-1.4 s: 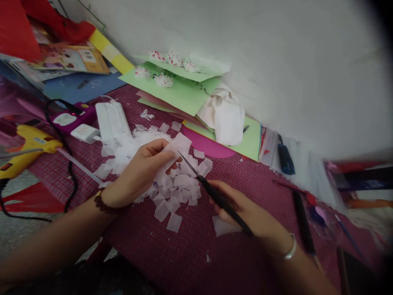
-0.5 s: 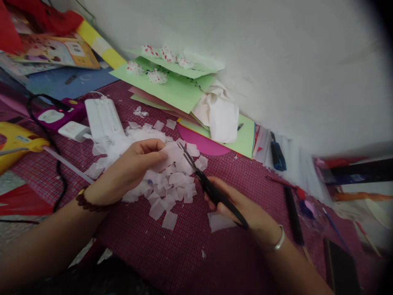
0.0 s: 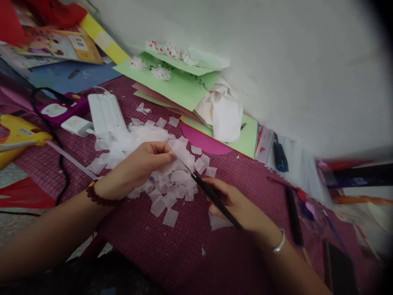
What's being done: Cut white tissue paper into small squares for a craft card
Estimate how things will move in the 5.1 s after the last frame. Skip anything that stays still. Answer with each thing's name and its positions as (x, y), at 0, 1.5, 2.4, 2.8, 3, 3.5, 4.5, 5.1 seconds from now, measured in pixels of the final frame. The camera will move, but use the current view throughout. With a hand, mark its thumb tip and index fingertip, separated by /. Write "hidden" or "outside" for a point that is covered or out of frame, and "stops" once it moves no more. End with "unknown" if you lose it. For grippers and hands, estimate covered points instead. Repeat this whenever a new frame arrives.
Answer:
black-handled scissors: (204, 186) (206, 188) (213, 180) (206, 186) (206, 185) (207, 186) (294, 201) (301, 215)
white tissue paper strip: (221, 220) (221, 220) (221, 220) (221, 220) (221, 220) (221, 220) (221, 220) (234, 218)
left hand: (178, 158)/(171, 161) (173, 163)/(181, 146) (174, 153)/(166, 158) (177, 158)/(172, 165) (179, 159)/(172, 165) (174, 158)/(168, 162) (184, 158)/(184, 158) (245, 217)/(240, 210)
right hand: (202, 212)/(195, 185) (204, 214)/(197, 188) (217, 205)/(205, 179) (207, 214)/(198, 188) (209, 211)/(199, 188) (216, 211)/(200, 192) (327, 224)/(271, 199) (321, 235)/(279, 212)

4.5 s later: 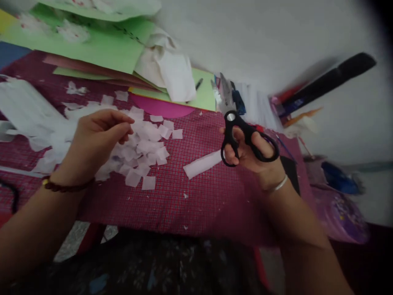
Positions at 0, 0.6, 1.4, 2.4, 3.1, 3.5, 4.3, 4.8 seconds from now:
black-handled scissors: (235, 125) (250, 138) (263, 134) (194, 160) (160, 145) (166, 148) (163, 153) (164, 147)
white tissue paper strip: (203, 165) (207, 165) (221, 158) (132, 130) (115, 126) (114, 136) (109, 144) (112, 141)
left hand: (135, 125)/(136, 125) (215, 160)/(211, 157) (216, 161)/(212, 163) (135, 132)/(130, 144) (119, 130)/(116, 141) (115, 139)/(112, 143) (120, 142)/(115, 142) (114, 143)/(114, 147)
right hand: (255, 130)/(222, 133) (263, 145)/(237, 145) (274, 138)/(247, 138) (205, 187)/(188, 157) (163, 166)/(155, 149) (171, 170)/(162, 151) (168, 176)/(157, 153) (166, 166)/(159, 151)

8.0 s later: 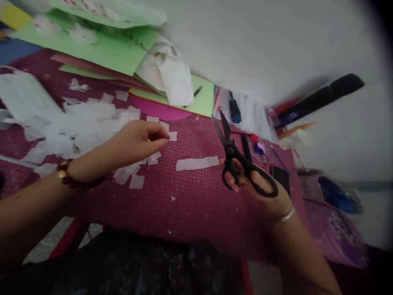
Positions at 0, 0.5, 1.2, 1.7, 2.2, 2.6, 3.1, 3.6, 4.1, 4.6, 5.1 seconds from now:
black-handled scissors: (235, 154) (239, 157) (199, 164) (174, 152) (175, 152) (174, 156) (170, 150) (173, 147) (172, 156) (167, 152) (173, 157)
white tissue paper strip: (197, 163) (204, 164) (134, 127) (116, 122) (96, 119) (101, 118) (115, 123) (111, 125) (95, 121) (109, 128) (98, 122)
left hand: (169, 142)/(168, 146) (208, 162)/(208, 158) (147, 134)/(139, 140) (130, 129)/(125, 137) (112, 128)/(109, 132) (117, 129)/(112, 124) (123, 133)/(127, 114) (119, 134)/(124, 132) (108, 132)/(102, 133) (120, 138)/(116, 140) (108, 132)/(103, 131)
right hand: (249, 170)/(222, 162) (262, 177)/(238, 169) (198, 188)/(186, 156) (161, 171)/(155, 147) (165, 171)/(160, 149) (162, 173)/(158, 154) (163, 166)/(158, 155) (164, 158)/(162, 150) (166, 172)/(160, 156) (157, 160)/(157, 155) (166, 174)/(161, 157)

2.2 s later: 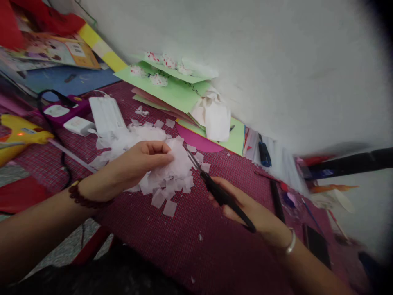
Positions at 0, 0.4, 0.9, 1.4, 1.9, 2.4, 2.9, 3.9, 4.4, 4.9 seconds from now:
black-handled scissors: (213, 188) (209, 190) (207, 184) (209, 181) (207, 190) (202, 184) (208, 191) (212, 184) (238, 189) (253, 164)
white tissue paper strip: (173, 154) (178, 155) (181, 158) (176, 158) (169, 154) (174, 159) (170, 155) (168, 149) hidden hidden
left hand: (175, 159)/(170, 161) (180, 162)/(173, 155) (181, 164)/(183, 146) (176, 164)/(175, 160) (169, 160)/(162, 160) (174, 167)/(169, 167) (168, 161)/(162, 157) (167, 153)/(162, 147) (156, 144)/(142, 156) (160, 169)/(151, 181)
right hand: (217, 214)/(205, 184) (209, 213)/(199, 187) (216, 208)/(201, 189) (214, 198)/(203, 183) (216, 215)/(200, 189) (207, 199)/(197, 187) (216, 217)/(200, 190) (222, 205)/(207, 189) (237, 200)/(237, 184) (255, 173)/(258, 163)

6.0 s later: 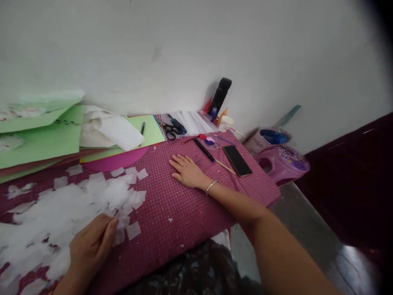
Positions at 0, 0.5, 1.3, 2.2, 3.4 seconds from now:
pile of white tissue squares: (68, 216) (68, 216) (68, 216) (68, 216) (85, 224)
right hand: (172, 175)/(170, 162) (172, 177)/(168, 163) (177, 176)/(170, 167) (147, 170)/(141, 168) (60, 215)/(64, 220)

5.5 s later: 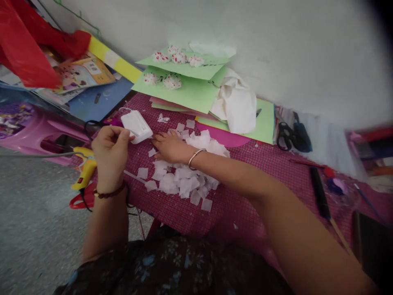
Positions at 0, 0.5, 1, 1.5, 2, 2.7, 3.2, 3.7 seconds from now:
pile of white tissue squares: (186, 166) (189, 165) (190, 166) (195, 166) (191, 168) stops
left hand: (127, 132)/(128, 133) (141, 145)/(139, 138) (152, 154)/(152, 156) (170, 165)/(180, 163) (141, 167)/(144, 156) (154, 177)/(155, 181) (180, 141)/(178, 143) (209, 202)/(209, 193)
right hand: (155, 155)/(152, 145) (186, 130)/(181, 123) (187, 126)/(180, 130) (190, 131)/(184, 135) (177, 137)/(171, 141) (197, 126)/(190, 123) (196, 132)/(191, 133) (254, 153)/(247, 151)

